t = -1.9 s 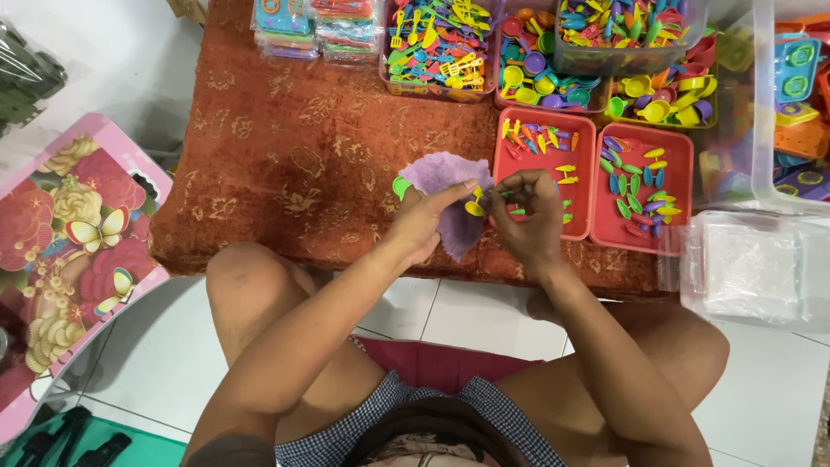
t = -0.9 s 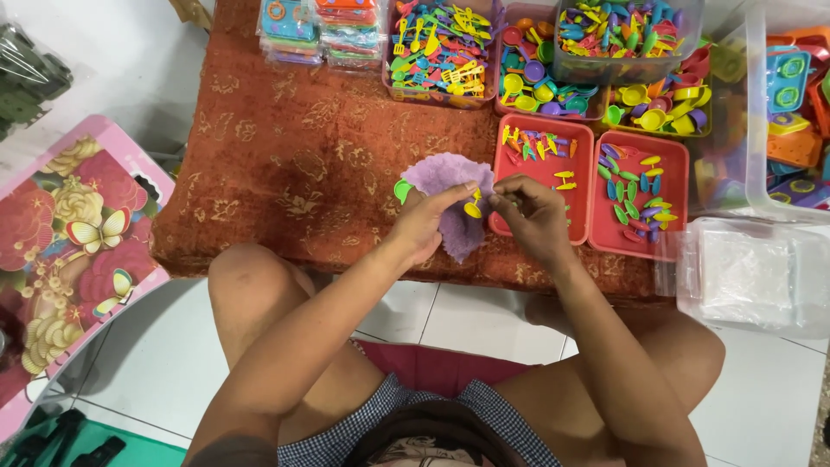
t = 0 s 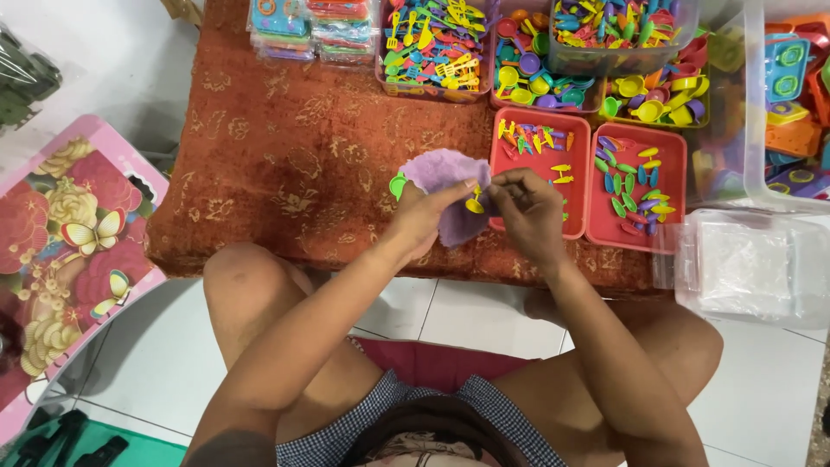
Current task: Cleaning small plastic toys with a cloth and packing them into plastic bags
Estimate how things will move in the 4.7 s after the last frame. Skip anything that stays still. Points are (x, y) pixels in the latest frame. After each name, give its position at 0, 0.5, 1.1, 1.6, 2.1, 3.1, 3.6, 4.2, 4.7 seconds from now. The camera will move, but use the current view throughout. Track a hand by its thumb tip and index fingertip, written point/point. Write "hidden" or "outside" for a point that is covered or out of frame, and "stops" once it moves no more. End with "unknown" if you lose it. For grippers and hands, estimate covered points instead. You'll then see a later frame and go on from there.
purple cloth: (450, 187) (453, 184) (451, 187) (450, 188) (453, 188) (444, 173) (442, 168) stops
yellow twin toy vegetable piece: (475, 200) (479, 209) (477, 209) (474, 199) (477, 209) (464, 177) (474, 164) (469, 161) (462, 166)
left hand: (490, 183)/(455, 176) (491, 200)/(472, 176) (502, 195)/(475, 185) (484, 181)/(461, 177) (499, 189)/(465, 188) (470, 162)/(456, 163) (471, 172)/(460, 164) stops
right hand: (492, 187)/(492, 180) (488, 197)/(493, 177) (484, 196)/(483, 195) (490, 188)/(493, 187) (481, 196)/(481, 191) (483, 186)/(481, 176) (477, 178)/(479, 167) (478, 180)/(477, 167) (475, 181)/(470, 174)

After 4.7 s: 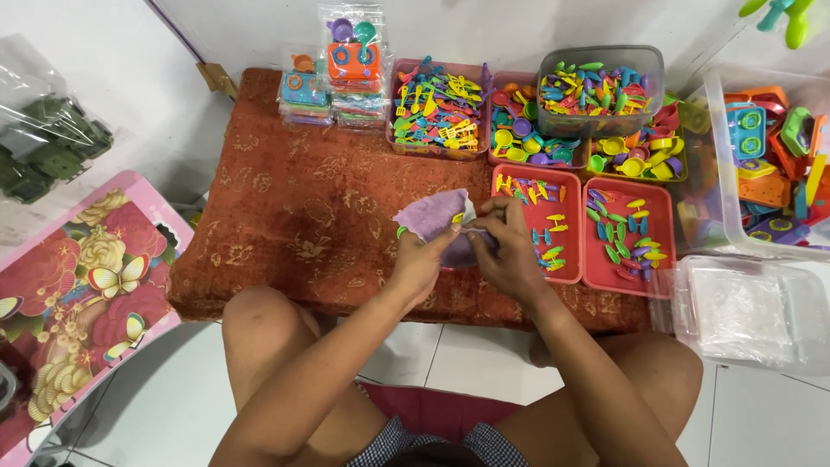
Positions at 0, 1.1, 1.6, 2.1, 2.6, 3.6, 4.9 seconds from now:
purple cloth: (440, 221) (401, 201) (416, 204) (452, 230) (455, 222) (450, 227) (357, 190)
yellow twin toy vegetable piece: (459, 221) (447, 248) stops
blue twin toy vegetable piece: (542, 236) (542, 236) (494, 237) (451, 237) (452, 235) hidden (479, 238)
left hand: (465, 228)/(455, 223) (405, 194)/(405, 198) (413, 203)/(414, 209) (454, 214)/(454, 234) (446, 213)/(457, 227) (445, 218)/(462, 226) (354, 177)/(360, 190)
right hand: (472, 234)/(466, 228) (476, 233)/(474, 216) (540, 240)/(540, 242) (459, 248)/(453, 238) (459, 244)/(453, 237) (468, 242)/(462, 228) (490, 229)/(482, 218)

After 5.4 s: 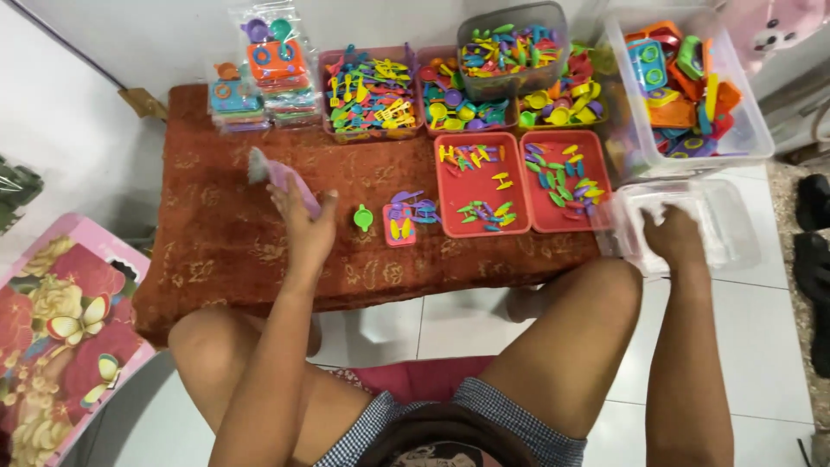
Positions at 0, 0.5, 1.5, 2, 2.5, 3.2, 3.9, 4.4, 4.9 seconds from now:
purple cloth: (285, 182) (272, 191) stops
clear plastic bag: hidden (671, 222) (420, 210) (401, 192) (375, 189) (362, 185) (373, 192) (392, 228) (397, 230)
pink toy stove: (399, 224) (399, 224) (399, 224) (399, 224) (399, 224) (384, 221) (399, 196) (413, 172) (440, 157)
left hand: (334, 198)/(289, 176) (372, 217)/(330, 189) (403, 187)/(400, 183) (409, 203)/(399, 175) (370, 172)/(362, 168) (355, 168)/(360, 156) (369, 168)/(371, 158) (395, 183)/(403, 184) (410, 197)/(411, 195)
right hand: (644, 214)/(666, 208) (671, 209)/(676, 208) (447, 155)/(421, 164) (426, 174)/(415, 182) (387, 235)/(389, 222) (379, 240)/(385, 207) (382, 207)/(382, 195) (424, 174)/(423, 177) (447, 158)/(465, 137)

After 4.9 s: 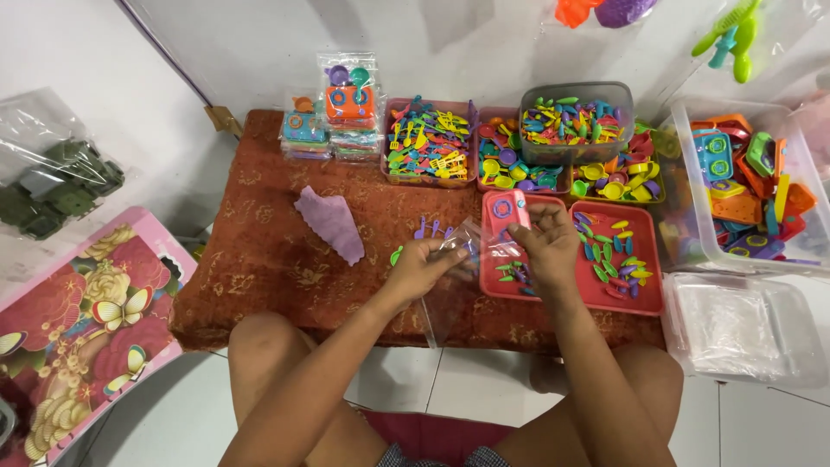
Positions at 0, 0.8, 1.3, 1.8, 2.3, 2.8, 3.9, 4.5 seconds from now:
pink toy stove: (504, 223) (509, 226) (499, 241) (492, 256) (484, 259) (474, 251) (468, 257) (466, 262)
left hand: (470, 259)/(469, 256) (479, 273)/(480, 271) (476, 267)/(480, 267) (466, 263)/(472, 260) (475, 266)/(478, 260) (465, 247)/(465, 239) (451, 236)/(455, 237) (451, 236)/(457, 239)
right hand: (511, 225)/(531, 208) (515, 225)/(533, 201) (503, 236)/(510, 203) (498, 245)/(498, 219) (482, 256)/(488, 228) (487, 248)/(495, 232) (490, 242)/(493, 241) (481, 253)/(485, 253)

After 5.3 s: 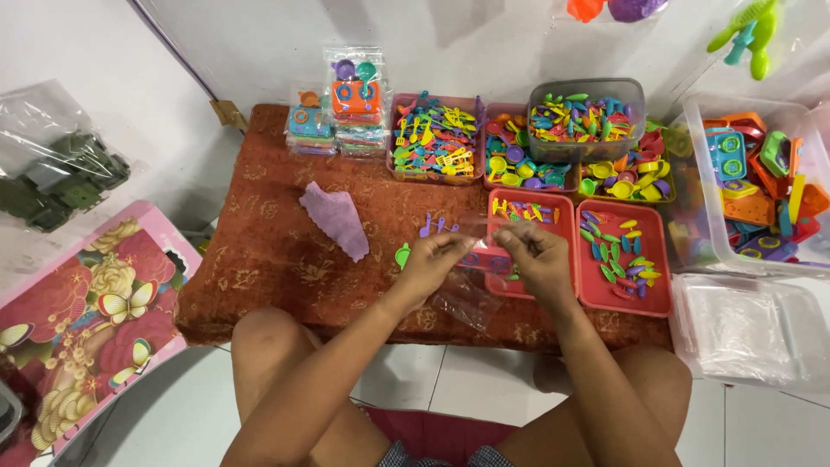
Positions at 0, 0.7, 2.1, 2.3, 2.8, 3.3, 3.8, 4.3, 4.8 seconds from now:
yellow twin toy vegetable piece: (403, 280) (403, 280) (403, 280) (403, 280) (403, 280) (403, 280) (403, 280) (412, 284) (470, 248)
clear plastic bag: (472, 272) (494, 249) (473, 242) (446, 225) (369, 194) (373, 189) (377, 193) (389, 201) (420, 219)
pink toy stove: (484, 259) (492, 250) (475, 277) (455, 264) (395, 240) (393, 247) (394, 250) (405, 260) (411, 280)
left hand: (473, 247)/(476, 241) (474, 284)/(471, 269) (513, 292)/(472, 232) (448, 244)/(449, 217) (362, 190)/(375, 171) (372, 194)/(385, 179) (373, 190)/(389, 181) (377, 185)/(396, 184) (413, 207)/(426, 213)
right hand: (498, 234)/(500, 245) (511, 229)/(509, 237) (472, 232)/(476, 222) (468, 235)/(474, 212) (399, 270)/(404, 251) (410, 270)/(415, 264) (399, 267)/(414, 261) (422, 286)/(423, 278) (479, 249)/(485, 244)

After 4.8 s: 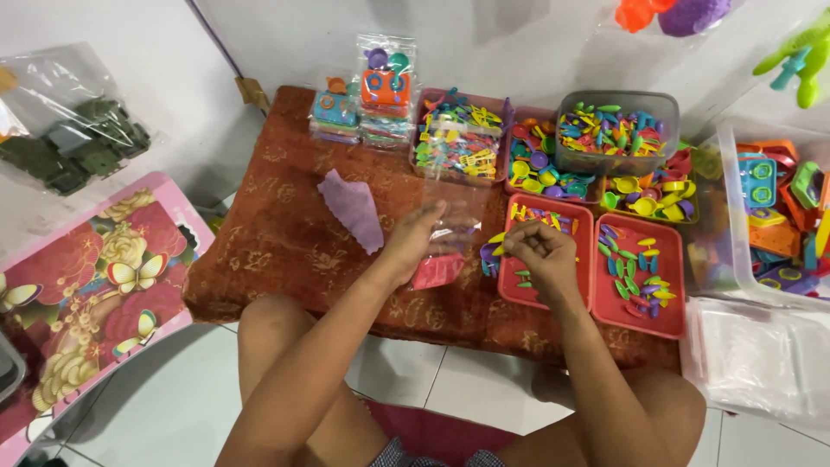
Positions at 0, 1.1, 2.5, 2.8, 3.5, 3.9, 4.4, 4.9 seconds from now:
yellow twin toy vegetable piece: (498, 244) (543, 228) (527, 243) (523, 239) (528, 220) (541, 220) (526, 240) (517, 242)
clear plastic bag: (451, 210) (493, 271) (497, 266) (503, 255) (517, 231) (528, 233) stops
pink toy stove: (437, 271) (451, 306) (453, 303) (467, 302) (488, 276) (489, 290) stops
left hand: (446, 198)/(457, 204) (498, 264)/(505, 265) (496, 268)/(513, 265) (500, 269)/(515, 245) (491, 277)/(504, 248) (490, 288)/(510, 270) (497, 288)/(516, 271) (491, 278)/(502, 266)
right hand: (506, 245)/(512, 241) (545, 232)/(551, 226) (536, 242)/(537, 234) (541, 228)/(532, 213) (547, 203)/(534, 196) (563, 212)/(556, 185) (549, 223)/(536, 224) (549, 221)/(541, 215)

